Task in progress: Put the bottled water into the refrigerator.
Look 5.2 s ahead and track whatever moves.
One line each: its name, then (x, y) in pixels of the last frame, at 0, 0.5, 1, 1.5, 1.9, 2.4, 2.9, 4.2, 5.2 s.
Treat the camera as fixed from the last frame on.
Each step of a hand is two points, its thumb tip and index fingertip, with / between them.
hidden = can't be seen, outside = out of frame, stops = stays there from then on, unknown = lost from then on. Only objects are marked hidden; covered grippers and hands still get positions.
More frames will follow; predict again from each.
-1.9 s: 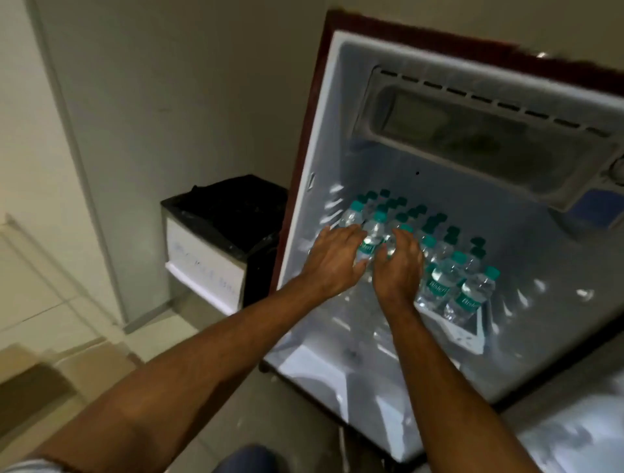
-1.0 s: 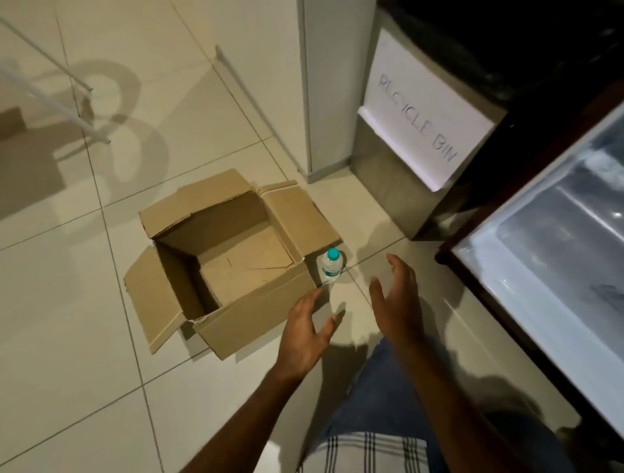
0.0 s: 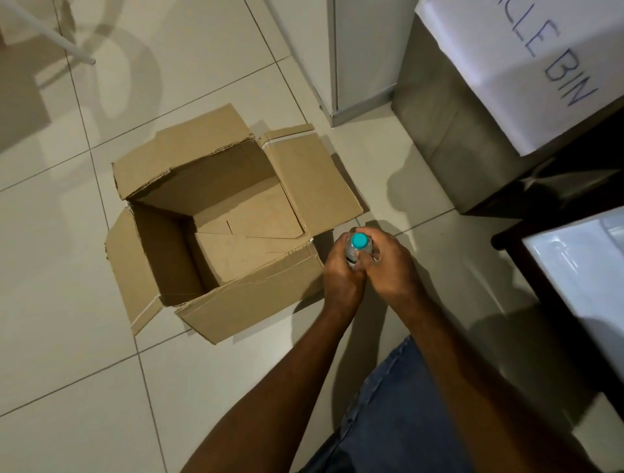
small water bottle with teal cap: (359, 251) (409, 288) outside hidden hidden hidden hidden hidden hidden
left hand: (369, 254)/(357, 236) (428, 296)/(415, 263) unknown
right hand: (359, 253)/(365, 227) (405, 279)/(415, 256) outside unknown

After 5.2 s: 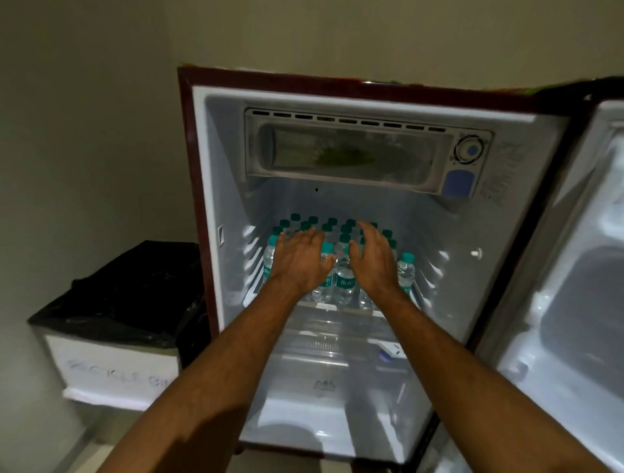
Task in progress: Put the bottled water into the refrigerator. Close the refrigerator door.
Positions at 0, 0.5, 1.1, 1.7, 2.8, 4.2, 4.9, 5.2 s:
maroon refrigerator door: (565, 312) (565, 312) (565, 312) (565, 312) (565, 312) outside outside outside
left hand: (335, 258)/(320, 233) (307, 363)/(289, 319) (324, 360)/(305, 327) (336, 422)/(300, 381) unknown
right hand: (352, 246)/(360, 226) (350, 345)/(363, 307) (356, 360)/(365, 332) (405, 435)/(407, 385) unknown

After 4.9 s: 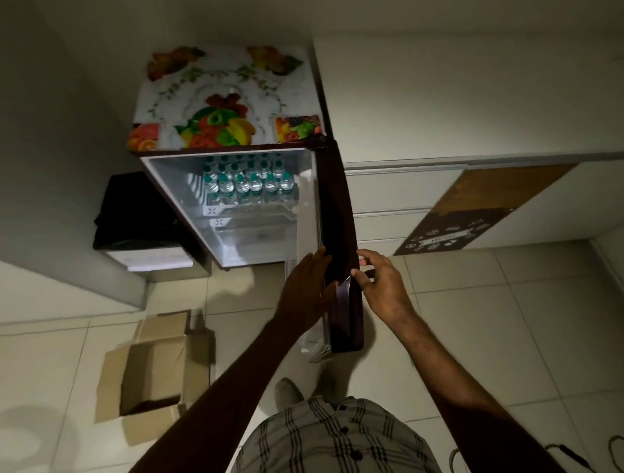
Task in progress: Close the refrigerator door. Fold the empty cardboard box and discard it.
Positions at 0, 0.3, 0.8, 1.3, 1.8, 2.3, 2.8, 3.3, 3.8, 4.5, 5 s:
maroon refrigerator door: (330, 249) (313, 243) (298, 234) (283, 234) (274, 227) (276, 219) (283, 219) (287, 217) (319, 219) stops
left hand: (334, 282)/(327, 254) (289, 288)/(282, 264) (223, 279)/(221, 261) (187, 248)/(192, 235) (164, 215)/(158, 200) (164, 187)/(152, 171) (162, 189)/(152, 162) (160, 189)/(152, 160) (145, 214)/(136, 191) (118, 365)/(100, 361) (141, 405)/(131, 414)
right hand: (355, 270)/(358, 249) (313, 262)/(314, 242) (265, 249)/(266, 230) (242, 223)/(239, 211) (229, 205)/(223, 185) (218, 189)/(215, 167) (213, 181)/(211, 158) (211, 183)/(210, 158) (193, 191)/(190, 170) (150, 305)/(139, 291) (157, 348)/(151, 338)

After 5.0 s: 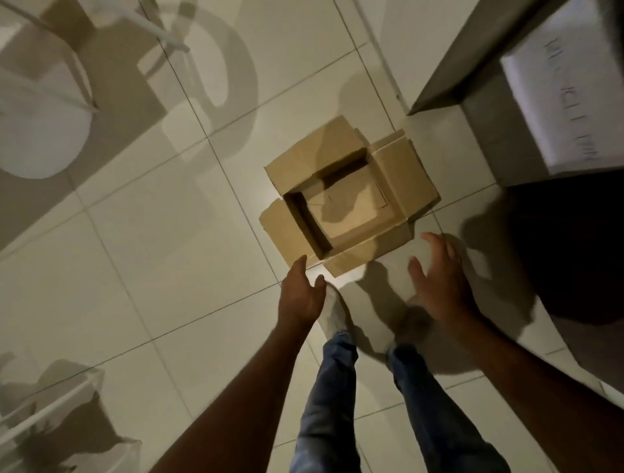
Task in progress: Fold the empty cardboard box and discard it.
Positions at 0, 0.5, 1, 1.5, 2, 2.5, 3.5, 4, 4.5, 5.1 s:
cardboard box: (346, 200) (346, 200) (344, 203) (350, 225) (369, 262) (348, 421) hidden hidden hidden hidden
left hand: (321, 276)/(302, 257) (312, 251)/(288, 251) (323, 250)/(322, 257) (323, 279)/(312, 281) (298, 323)/(299, 319) (172, 458)/outside unknown
right hand: (414, 258)/(425, 230) (393, 229)/(416, 220) (400, 218)/(405, 217) (408, 249)/(408, 252) (452, 309)/(455, 314) outside unknown

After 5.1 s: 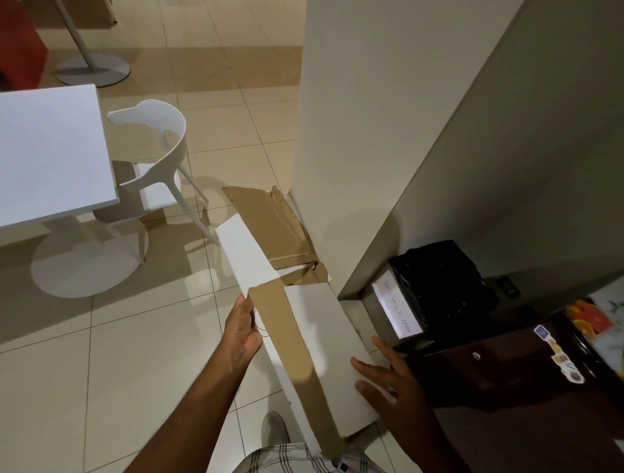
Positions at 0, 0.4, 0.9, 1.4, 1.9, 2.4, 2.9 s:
cardboard box: (297, 312) (311, 307) (321, 309) (324, 314) (349, 324) (417, 339) (447, 311)
left hand: (261, 292)/(265, 288) (272, 276)/(279, 274) (296, 278)/(297, 289) (299, 287)/(301, 288) (321, 280)/(325, 289) (403, 303)/(407, 305) (437, 284)/(428, 291)
right hand: (354, 387)/(351, 359) (335, 384)/(351, 333) (324, 355)/(340, 320) (326, 320)/(354, 276) (354, 326)/(370, 292) (434, 338)/(450, 313) (468, 306)/(476, 299)

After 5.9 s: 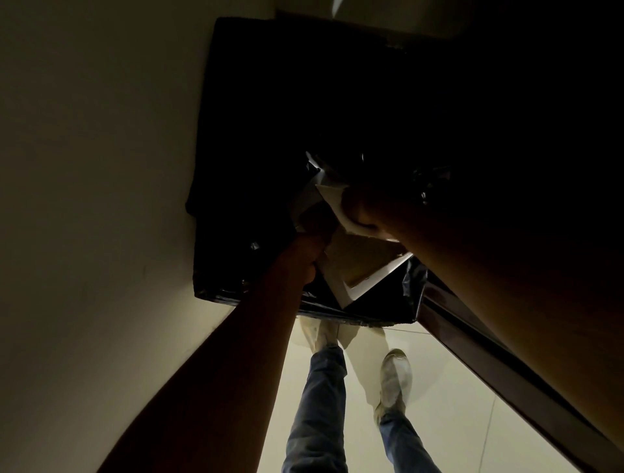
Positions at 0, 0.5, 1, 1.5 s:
cardboard box: hidden hidden (342, 223) (342, 248)

